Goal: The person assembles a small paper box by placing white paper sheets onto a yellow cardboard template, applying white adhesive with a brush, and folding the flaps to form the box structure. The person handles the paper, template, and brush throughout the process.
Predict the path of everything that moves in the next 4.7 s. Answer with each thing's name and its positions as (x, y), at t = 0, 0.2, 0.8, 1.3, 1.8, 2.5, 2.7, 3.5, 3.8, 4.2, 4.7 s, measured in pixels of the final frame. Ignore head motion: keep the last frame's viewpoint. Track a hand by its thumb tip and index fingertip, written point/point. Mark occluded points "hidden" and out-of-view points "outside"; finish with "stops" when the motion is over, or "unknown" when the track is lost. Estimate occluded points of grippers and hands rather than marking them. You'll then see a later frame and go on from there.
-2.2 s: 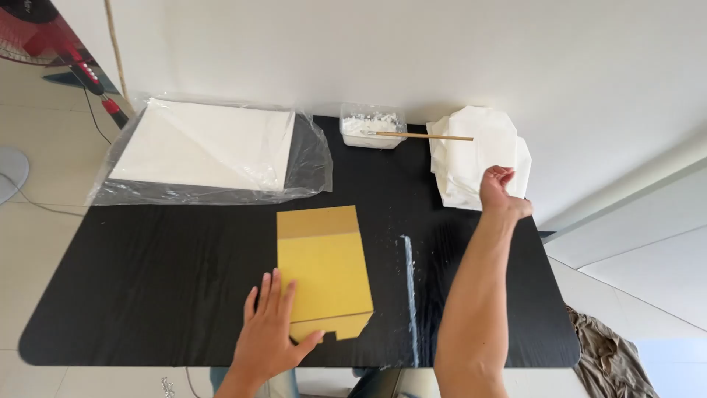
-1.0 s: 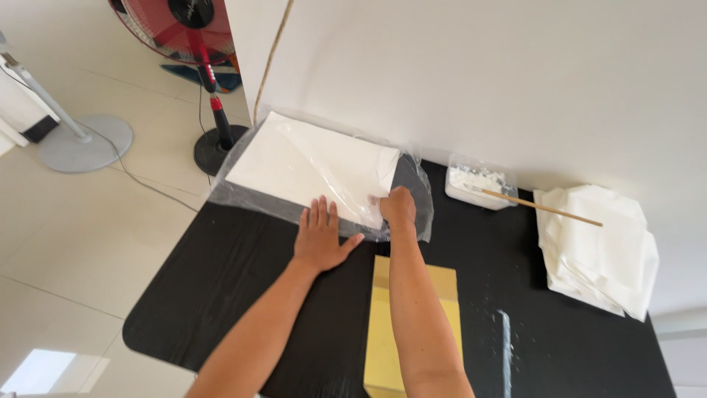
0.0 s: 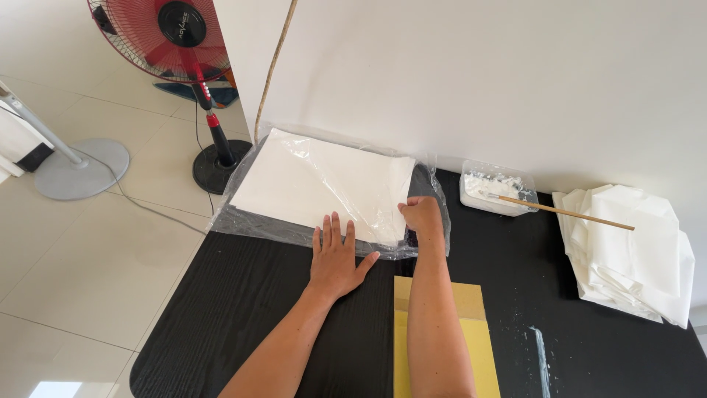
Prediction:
white paper sheet: (325, 185) (324, 184) (322, 182) (322, 183) (321, 184) (321, 182) (325, 183) (489, 181) (488, 288) outside outside
left hand: (379, 253)/(350, 225) (381, 252)/(352, 224) (382, 253)/(356, 224) (380, 255)/(356, 224) (380, 255)/(354, 224) (378, 257)/(355, 225) (379, 259)/(352, 225) (383, 261)/(355, 226) (349, 279)/(358, 268) outside/(291, 378) outside
right hand: (402, 206)/(407, 206) (399, 204)/(411, 198) (402, 207)/(412, 203) (397, 212)/(403, 199) (394, 206)/(405, 198) (392, 209)/(392, 206) (403, 202)/(404, 208) (575, 151)/(553, 171) (659, 344)/(630, 368) outside outside

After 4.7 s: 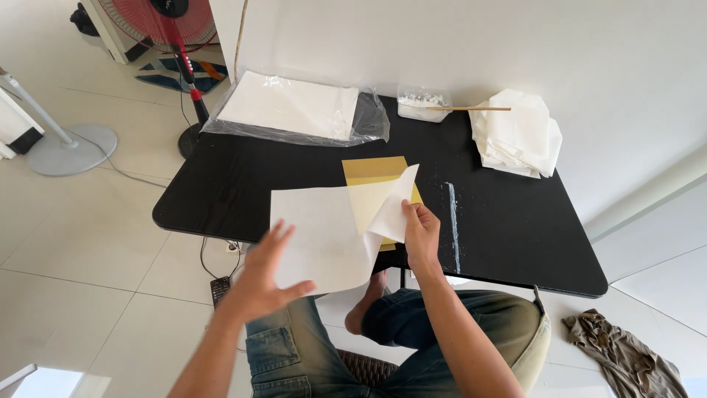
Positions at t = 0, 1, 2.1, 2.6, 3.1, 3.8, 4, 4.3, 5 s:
yellow cardboard template: (376, 179) (385, 191) (353, 173) (357, 189) (360, 190) (359, 190) (357, 192) (357, 190) (363, 175)
white paper sheet: (330, 235) (298, 230) (341, 227) (356, 231) (355, 233) (350, 237) stops
left hand: (316, 292)/(293, 229) (211, 264)/(244, 238) (303, 251)/(301, 236) (320, 260)/(315, 217) (321, 272)/(304, 213) (265, 202)/(244, 205) (316, 227)/(298, 209) (332, 229)/(311, 207) (339, 233)/(330, 218)
right hand: (406, 204)/(402, 218) (392, 220)/(387, 220) (371, 193)/(370, 192) (365, 224)/(364, 222) (368, 223)/(369, 222) (362, 224)/(368, 222) (362, 228)/(371, 215) (382, 207)/(393, 189) (359, 234)/(377, 203)

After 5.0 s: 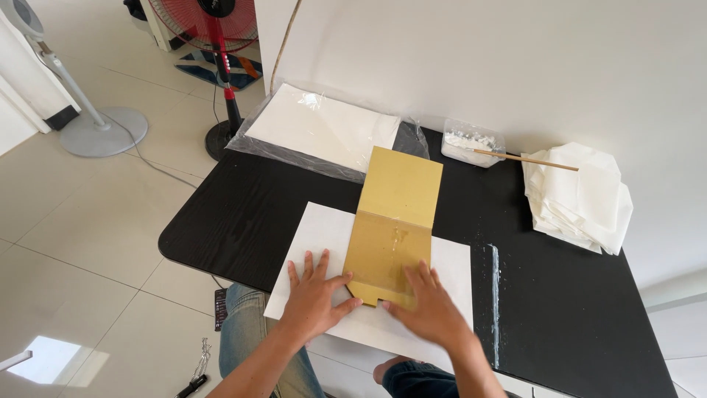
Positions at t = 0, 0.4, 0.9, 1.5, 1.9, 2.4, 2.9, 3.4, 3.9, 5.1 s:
yellow cardboard template: (395, 224) (393, 225) (392, 228) (391, 231) (393, 231) (397, 224) (396, 223) (397, 222) (395, 223) (411, 217)
white paper sheet: (370, 304) (368, 309) (370, 314) (375, 320) (380, 321) (381, 300) (380, 300) (380, 302) (380, 298) (383, 278)
left hand: (361, 299)/(352, 274) (295, 281)/(275, 299) (298, 260)/(296, 279) (332, 247)/(327, 261) (356, 249)/(352, 264) (388, 268)/(379, 280) (386, 272)/(377, 282) (394, 274)/(382, 288) (385, 290)/(382, 253) (340, 349)/(350, 301)
right hand: (384, 303)/(408, 265) (390, 312)/(395, 291) (400, 313)/(396, 298) (393, 315)/(393, 296) (387, 317)/(390, 294) (386, 321)/(389, 300) (388, 321)/(388, 302) (391, 319)/(387, 303) (399, 308)/(394, 283) (391, 297)/(393, 273)

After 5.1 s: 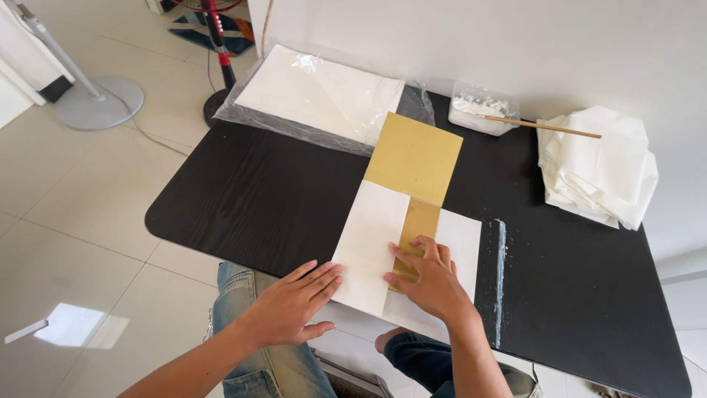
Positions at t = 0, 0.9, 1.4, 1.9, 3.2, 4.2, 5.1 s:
yellow cardboard template: (411, 190) (404, 186) (401, 203) (399, 198) (411, 180) (413, 181) (424, 160)
white paper sheet: (381, 254) (390, 255) (383, 270) (380, 272) (390, 272) (389, 269) (403, 241)
left hand: (334, 327)/(344, 279) (376, 268)/(371, 228) (357, 264)/(359, 246) (368, 266)/(373, 219) (399, 263)/(407, 222) (398, 288)/(405, 244) (411, 269)/(420, 218)
right hand: (388, 275)/(391, 249) (402, 302)/(417, 291) (480, 332)/(448, 318) (444, 289)/(447, 280) (453, 249)/(431, 232) (408, 325)/(426, 273) (421, 314)/(437, 255)

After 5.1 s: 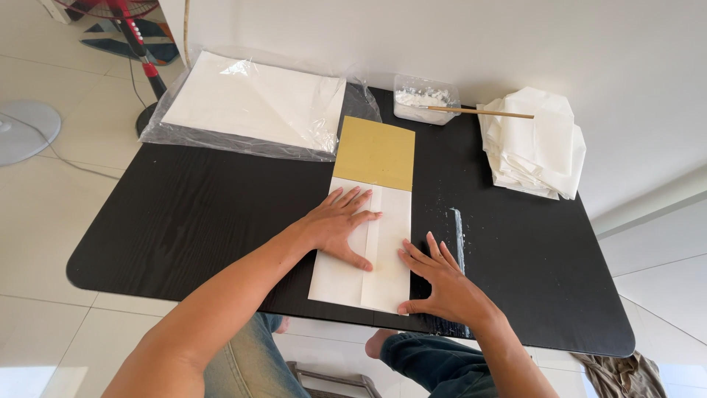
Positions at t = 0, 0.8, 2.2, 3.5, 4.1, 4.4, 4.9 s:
yellow cardboard template: (373, 160) (370, 179) (372, 167) (375, 176) stops
white paper sheet: (365, 245) (358, 260) (370, 243) (370, 261) stops
wooden-handled glue brush: (477, 112) (477, 112) (478, 95) (530, 269) (533, 273) (521, 266) (513, 263)
left hand: (375, 274)/(378, 218) (367, 236)/(366, 197) (423, 234)/(431, 214) (426, 238)/(439, 212) stops
right hand: (391, 318)/(400, 254) (412, 311)/(423, 281) (496, 88)/(486, 98) (544, 291)/(533, 275) (544, 295)/(538, 280) (530, 288)/(524, 272) (521, 285)/(513, 270)

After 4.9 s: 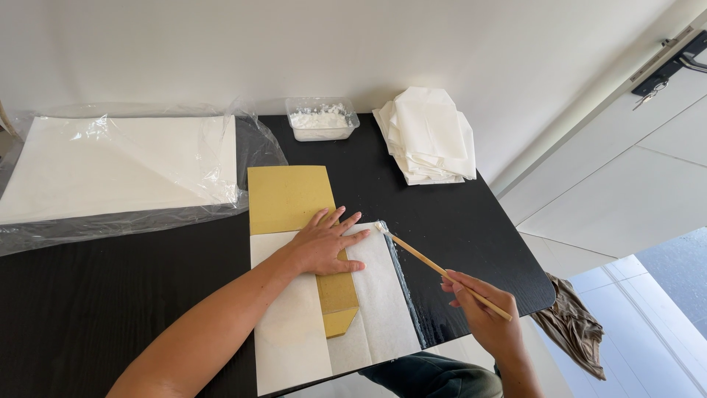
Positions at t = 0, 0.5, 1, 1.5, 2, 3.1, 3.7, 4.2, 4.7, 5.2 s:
wooden-handled glue brush: (444, 272) (458, 297) (480, 344) outside outside outside (518, 370) (434, 266) (461, 316) (501, 391)
right hand: (457, 286)/(447, 273) (471, 311)/(458, 296) (492, 359)/(479, 339) outside outside outside (525, 397)/(519, 371) (445, 283)/(436, 266) (478, 339)/(461, 318) outside/(490, 389)

